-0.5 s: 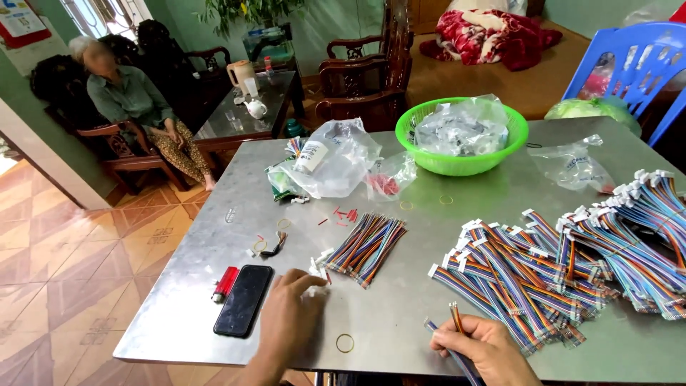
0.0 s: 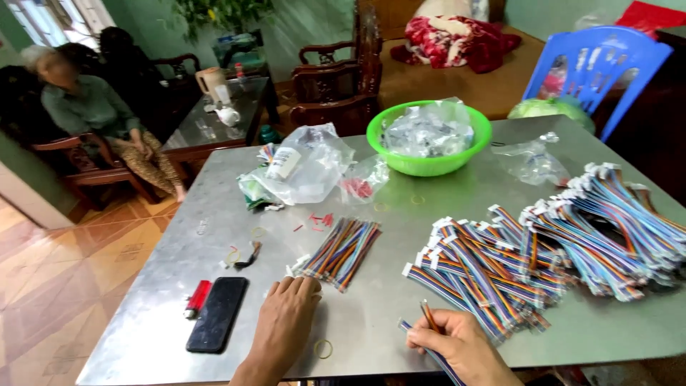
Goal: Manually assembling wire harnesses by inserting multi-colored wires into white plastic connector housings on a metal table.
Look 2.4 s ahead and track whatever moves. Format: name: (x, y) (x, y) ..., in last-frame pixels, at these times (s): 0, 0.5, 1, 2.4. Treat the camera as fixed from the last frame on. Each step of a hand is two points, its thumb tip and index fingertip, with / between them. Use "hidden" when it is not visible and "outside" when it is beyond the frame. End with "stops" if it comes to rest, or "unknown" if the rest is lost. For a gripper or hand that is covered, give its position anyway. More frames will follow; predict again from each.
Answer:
multi-colored ribbon wire: (432, 341) (420, 326) (421, 327) (425, 329)
left hand: (315, 299)/(318, 292) (386, 319)/(394, 312) (391, 321)/(397, 313) (396, 328)/(402, 315)
right hand: (411, 333)/(412, 341) (406, 333)/(412, 345) (407, 336)/(418, 347) (409, 338)/(424, 350)

